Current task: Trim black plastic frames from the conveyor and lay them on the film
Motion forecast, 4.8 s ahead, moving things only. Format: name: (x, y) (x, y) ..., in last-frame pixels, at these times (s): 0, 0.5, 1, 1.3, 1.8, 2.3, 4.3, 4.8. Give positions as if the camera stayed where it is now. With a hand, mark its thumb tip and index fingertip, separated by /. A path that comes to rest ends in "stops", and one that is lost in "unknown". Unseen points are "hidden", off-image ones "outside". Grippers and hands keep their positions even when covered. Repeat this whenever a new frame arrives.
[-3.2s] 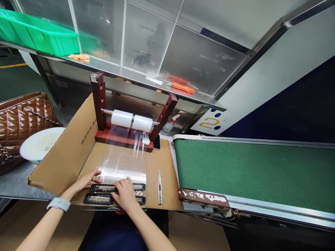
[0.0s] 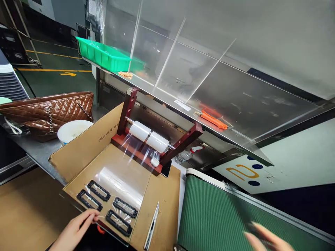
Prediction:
black plastic frame: hidden (150, 214) (149, 226) (147, 225) (143, 224) (143, 224) (149, 219) (164, 219)
left hand: (94, 214)/(98, 214) (101, 170)/(102, 166) (104, 170)/(104, 170) (103, 172)/(102, 174) stops

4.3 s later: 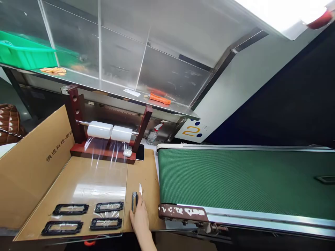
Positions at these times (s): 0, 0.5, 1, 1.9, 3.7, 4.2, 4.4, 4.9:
black plastic frame: (135, 202) (142, 194) (269, 85) (249, 114) hidden hidden hidden (141, 190)
silver utility knife: (141, 193) (141, 193) hidden hidden (142, 191) (145, 189) (148, 186) (169, 197)
right hand: (135, 212)/(137, 192) (142, 190)/(141, 177) (224, 105)/(271, 58) (258, 132)/(272, 115) (145, 200)/(147, 189) (147, 197)/(145, 188) (147, 193)/(145, 189) (161, 208)/(152, 203)

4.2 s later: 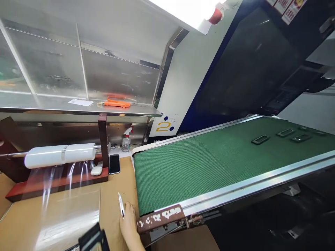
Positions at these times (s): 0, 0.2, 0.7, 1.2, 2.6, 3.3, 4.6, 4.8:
black plastic frame: hidden hidden (79, 229) (53, 240) (64, 220) (57, 230) (68, 225) (84, 224)
silver utility knife: (121, 206) (121, 203) (122, 219) (126, 224) (125, 227) (120, 240) (118, 201) (120, 202)
right hand: (125, 215)/(123, 205) (122, 212)/(119, 208) (103, 246)/(103, 236) (118, 234)/(112, 215) (128, 240)/(116, 222) (124, 245)/(115, 226) (119, 210)/(118, 197) (118, 201)/(117, 190)

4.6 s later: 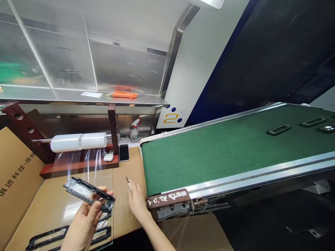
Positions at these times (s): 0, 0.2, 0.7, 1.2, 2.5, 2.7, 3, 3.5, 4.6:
black plastic frame: (90, 195) (101, 195) (95, 199) (98, 195) (94, 207) (93, 206) stops
left hand: (99, 197)/(103, 190) (106, 205)/(106, 194) (97, 208)/(100, 190) (94, 205)/(97, 187) (89, 195)/(93, 195) (88, 194)/(92, 194) (78, 200)/(81, 194) (91, 219)/(95, 206) (84, 217)/(82, 220)
right hand: (130, 191)/(129, 181) (129, 181)/(128, 173) (116, 197)/(115, 193) (134, 175)/(133, 168) (107, 207)/(104, 199) (106, 207)/(103, 199) (107, 207)/(105, 197) (111, 217)/(111, 204) (109, 220)/(108, 211)

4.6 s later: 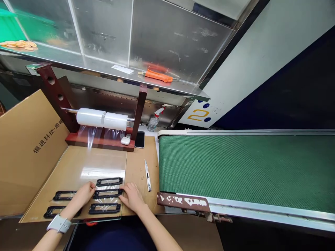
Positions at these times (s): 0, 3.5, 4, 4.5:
black plastic frame: hidden (105, 199) (69, 203) (85, 191)
silver utility knife: (148, 176) (148, 176) (148, 176) (146, 166)
left hand: (98, 186)/(96, 188) (73, 202)/(84, 178) unknown
right hand: (119, 197)/(119, 189) (136, 223)/(130, 201) (103, 207)/(104, 212) (148, 169)/(146, 165)

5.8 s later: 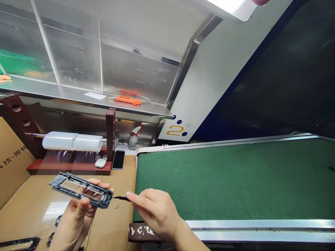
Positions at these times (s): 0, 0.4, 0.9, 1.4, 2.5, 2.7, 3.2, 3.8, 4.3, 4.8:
black plastic frame: (81, 190) (93, 184) (107, 173) (114, 184) (93, 191) (90, 191) (88, 189) (87, 189) (74, 190) (68, 194)
silver utility knife: (128, 199) (143, 200) (150, 180) (167, 186) (131, 206) (124, 206) (116, 200) (114, 197) (107, 198) (69, 223)
left hand: (89, 194)/(95, 182) (106, 188)/(108, 175) (110, 178)/(114, 172) (112, 186)/(122, 180) (90, 196)/(106, 188) (86, 197)/(102, 189) (84, 192)/(100, 186) (84, 190)/(100, 185) (69, 196)/(86, 187) (64, 201)/(86, 189)
right hand: (138, 203)/(127, 194) (138, 206)/(126, 195) (146, 184)/(138, 177) (145, 192)/(134, 194) (126, 207)/(111, 205) (123, 207)/(108, 206) (119, 204)/(104, 203) (115, 201)/(103, 201) (106, 199)/(114, 183) (66, 227)/(84, 178)

